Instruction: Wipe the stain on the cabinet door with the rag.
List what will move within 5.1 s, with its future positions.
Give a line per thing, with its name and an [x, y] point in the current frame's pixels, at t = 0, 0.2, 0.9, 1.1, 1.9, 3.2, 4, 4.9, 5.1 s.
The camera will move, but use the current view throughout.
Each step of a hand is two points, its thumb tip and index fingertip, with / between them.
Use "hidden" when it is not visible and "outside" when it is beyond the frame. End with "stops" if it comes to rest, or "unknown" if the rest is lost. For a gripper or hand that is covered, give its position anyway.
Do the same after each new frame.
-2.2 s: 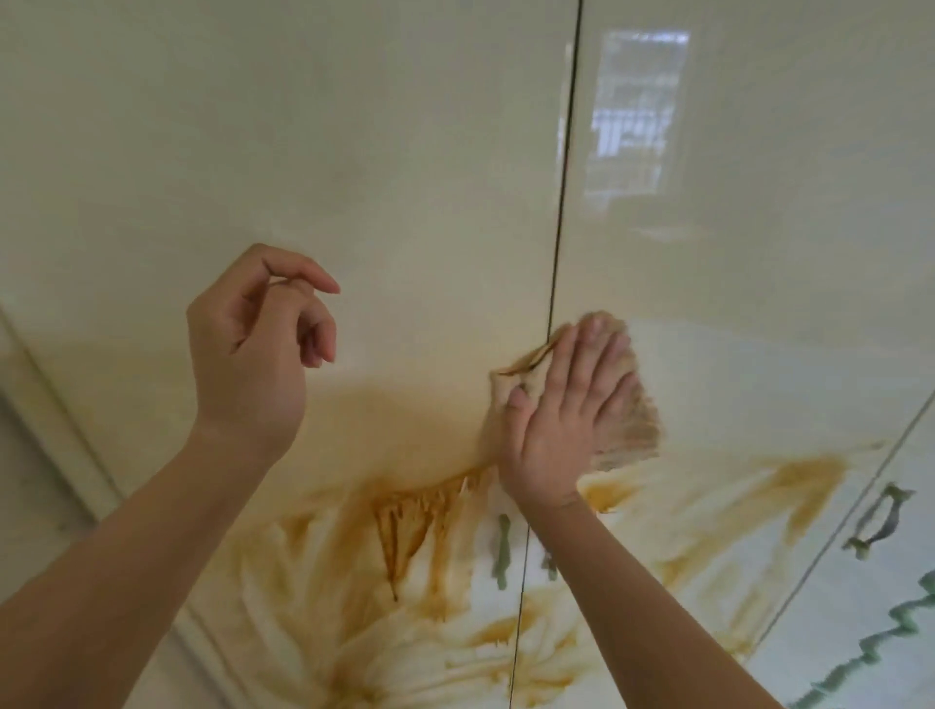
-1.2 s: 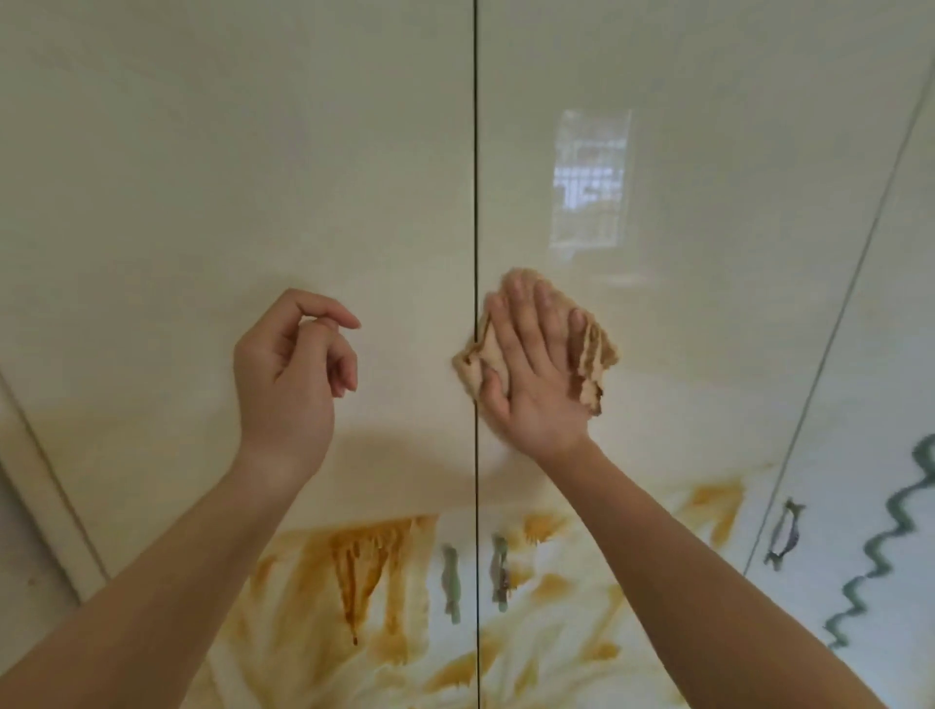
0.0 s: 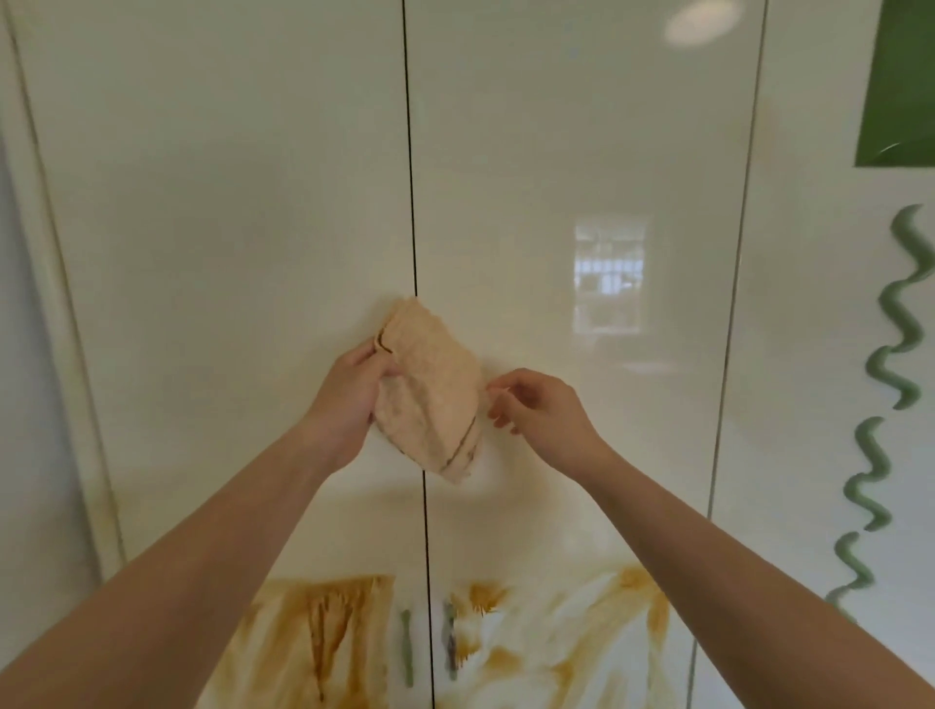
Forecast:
beige ribbed rag: [428, 389] [395, 386] [328, 404] [326, 404] [363, 409] [373, 375] [372, 386] [363, 382] [362, 403]
left hand: [398, 369]/[420, 349] [364, 363]/[389, 345] [294, 389]/[317, 374] [287, 387]/[309, 369] [354, 371]/[332, 326] [246, 376]/[265, 335] [184, 344]/[229, 321] [190, 332]/[206, 332] [198, 318]/[214, 348]
right hand: [496, 391]/[490, 395] [452, 378]/[454, 391] [398, 377]/[403, 411] [382, 393]/[381, 416] [330, 261]/[334, 284] [484, 305]/[482, 240] [517, 315]/[493, 306] [516, 302]/[479, 290] [516, 305]/[476, 318]

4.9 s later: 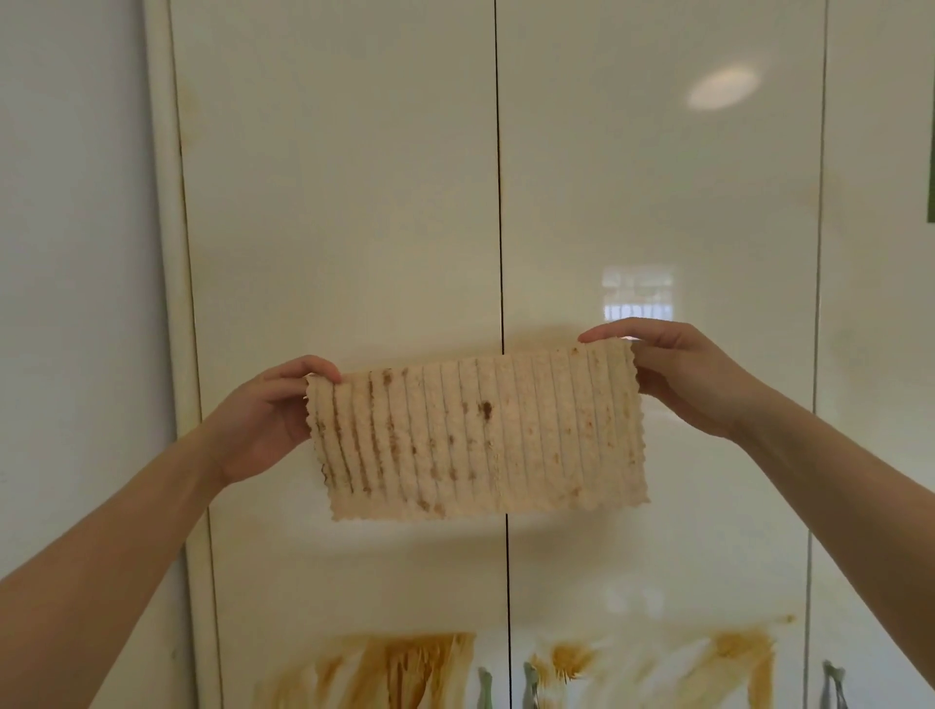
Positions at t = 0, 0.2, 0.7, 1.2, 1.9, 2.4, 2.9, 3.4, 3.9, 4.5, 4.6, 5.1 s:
beige ribbed rag: [479, 433] [478, 453] [487, 320] [610, 472] [640, 572] [627, 564] [641, 667] outside outside outside outside [701, 623]
left hand: [329, 387]/[338, 386] [332, 373]/[343, 401] [293, 248]/[301, 245] [473, 421]/[474, 423] [544, 544]/[524, 526] [624, 562]/[616, 517] [640, 671]/[630, 626] outside outside outside outside [710, 645]/[700, 593]
right hand: [618, 356]/[585, 345] [619, 359]/[587, 372] [680, 242]/[687, 189] [736, 412]/[700, 412] [712, 536]/[714, 510] [650, 555]/[660, 509] [665, 661]/[678, 616] outside outside outside outside [729, 615]/[746, 574]

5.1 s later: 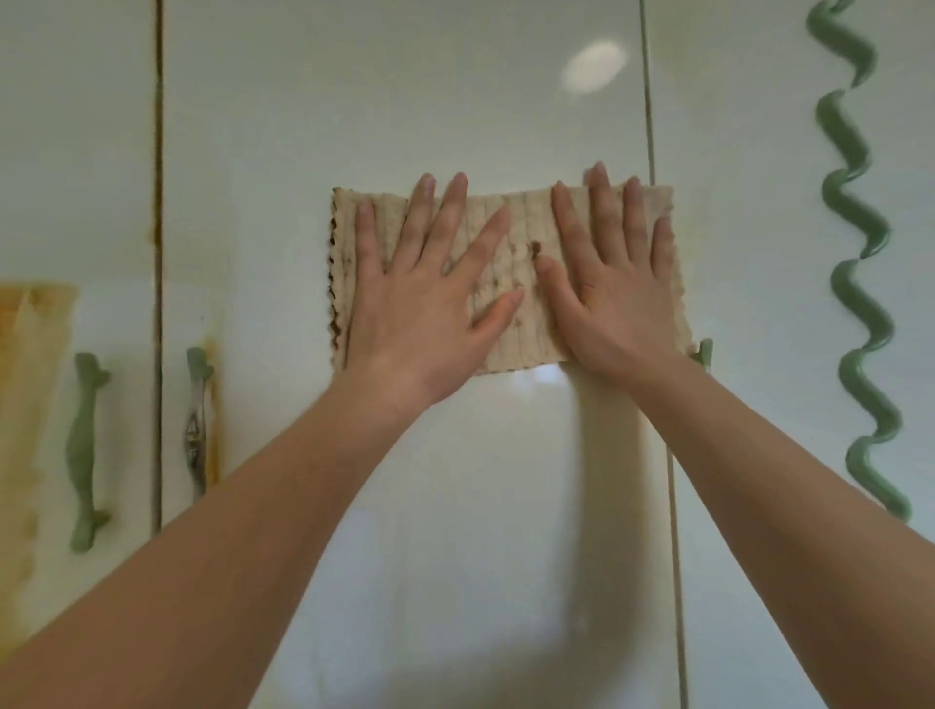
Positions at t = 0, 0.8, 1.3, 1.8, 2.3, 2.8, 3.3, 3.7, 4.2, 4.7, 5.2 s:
beige ribbed rag: [508, 281] outside outside [191, 640] [186, 639] [183, 625] [170, 625] [171, 610] [155, 660] outside outside
left hand: [515, 285]/[497, 203] outside outside [175, 650]/[160, 549] [166, 652]/[155, 552] [170, 656]/[159, 554] [163, 645]/[159, 550] [166, 643]/[166, 543] [159, 668]/[162, 555] outside outside
right hand: [546, 257]/[565, 182] outside outside [228, 643]/[229, 547] [232, 629]/[230, 536] [221, 624]/[196, 524] [267, 555]/[282, 488] [237, 526]/[222, 450] [248, 668]/[254, 569] outside/[148, 591] outside

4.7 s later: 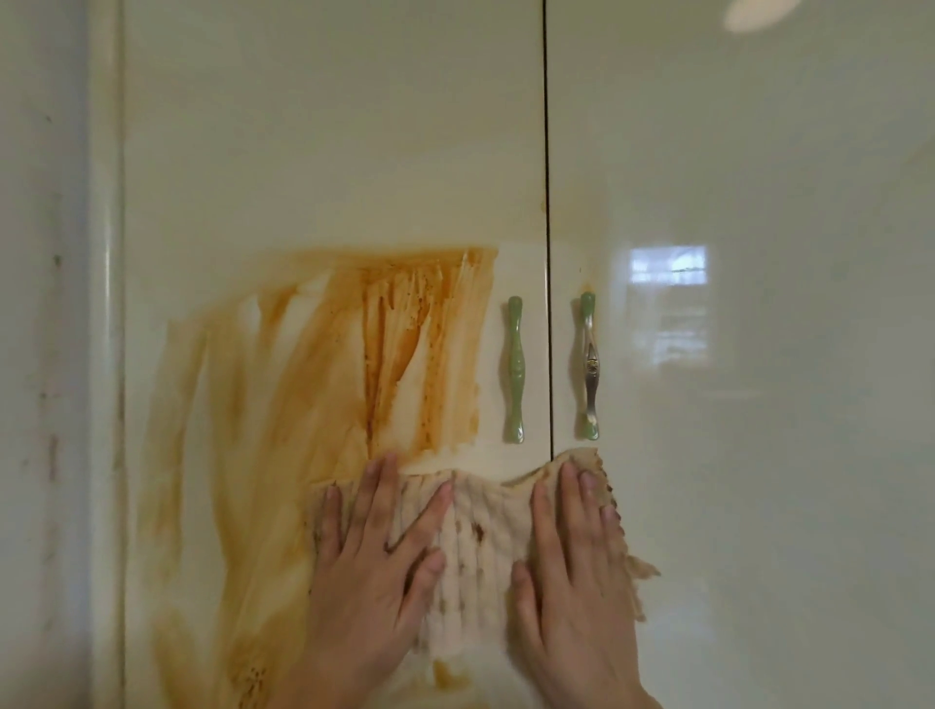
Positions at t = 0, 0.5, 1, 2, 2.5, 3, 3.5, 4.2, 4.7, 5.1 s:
beige ribbed rag: [470, 558] [374, 522] [363, 341] [235, 466] outside outside [453, 591] outside [361, 401] [423, 193]
left hand: [432, 541]/[437, 474] [360, 523]/[323, 456] [364, 348]/[356, 270] [233, 481]/[200, 411] outside/[205, 675] outside [464, 596]/[444, 515] outside/[336, 697] [372, 403]/[345, 332] [438, 179]/[403, 109]
right hand: [528, 558]/[550, 479] [411, 513]/[437, 438] [407, 338]/[452, 273] [248, 461]/[233, 398] outside/[236, 659] outside [494, 595]/[495, 529] outside [390, 398]/[399, 327] [456, 178]/[447, 106]

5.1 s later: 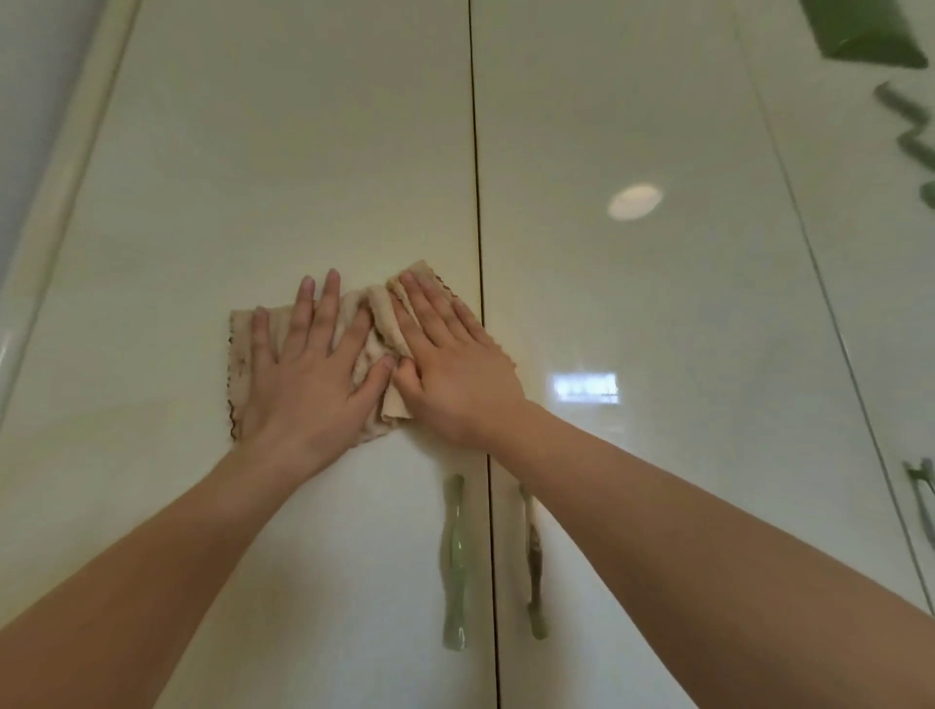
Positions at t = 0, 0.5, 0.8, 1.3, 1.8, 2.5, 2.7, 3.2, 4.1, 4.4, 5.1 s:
beige ribbed rag: [368, 363] [490, 381] [376, 379] [130, 625] [154, 666] [341, 567] [349, 487] [442, 358] [363, 384] [495, 395] [613, 581]
left hand: [385, 354]/[354, 289] [489, 385]/[487, 312] [341, 378]/[340, 314] [73, 637]/[64, 551] [114, 674]/[82, 564] [313, 425]/[370, 391] [289, 426]/[342, 395] outside/[10, 383] [128, 449]/[155, 453] [212, 448]/[241, 455] [426, 450]/[454, 457]
right hand: [402, 352]/[396, 288] [527, 399]/[543, 329] [409, 372]/[438, 297] [164, 626]/[150, 536] [242, 644]/[265, 528] [373, 511]/[327, 471] [336, 480]/[328, 448] [390, 339]/[462, 299] [349, 401]/[346, 339] [498, 402]/[484, 341] [601, 614]/[576, 524]

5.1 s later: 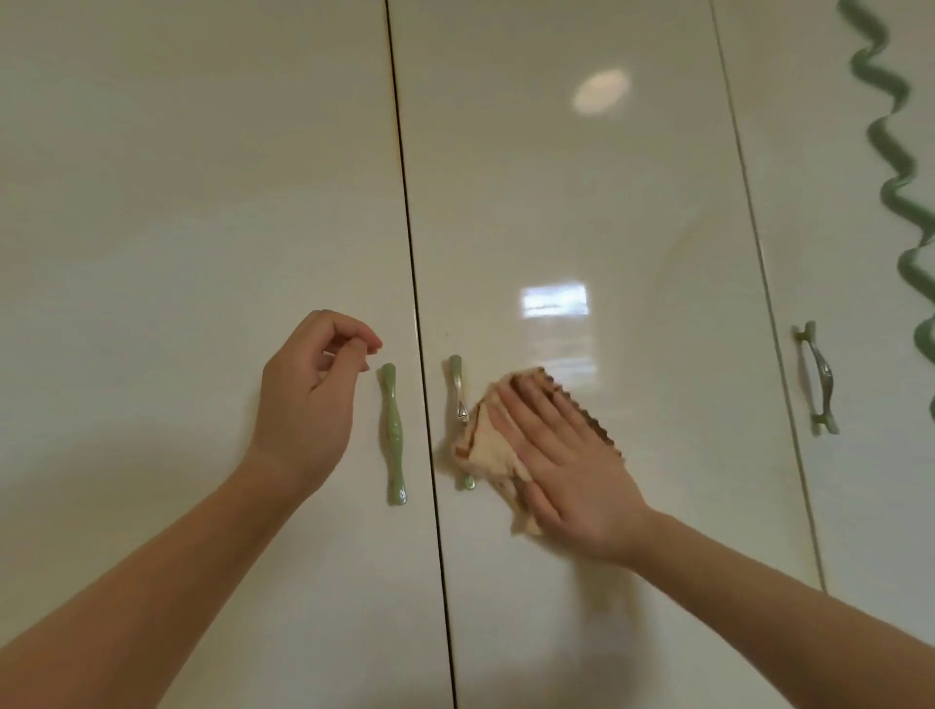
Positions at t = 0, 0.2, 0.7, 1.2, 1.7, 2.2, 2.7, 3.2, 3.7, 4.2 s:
beige ribbed rag: [532, 446] [534, 593] [526, 410] [514, 412] [512, 413] [531, 386] [543, 414] [636, 388] [627, 503] [637, 517]
left hand: [350, 345]/[376, 348] [394, 367]/[417, 371] [396, 344]/[422, 350] [410, 342]/[437, 348] [419, 351]/[446, 360] [419, 360]/[447, 367] [419, 363]/[446, 371] [469, 379]/[494, 385] [557, 391]/[583, 398] [543, 477]/[568, 486]
right hand: [521, 473]/[501, 404] [556, 619]/[498, 571] [503, 429]/[477, 374] [513, 424]/[470, 384] [520, 429]/[475, 379] [532, 397]/[494, 349] [559, 422]/[531, 364] [633, 390]/[626, 332] [628, 522]/[602, 457] [620, 528]/[663, 472]

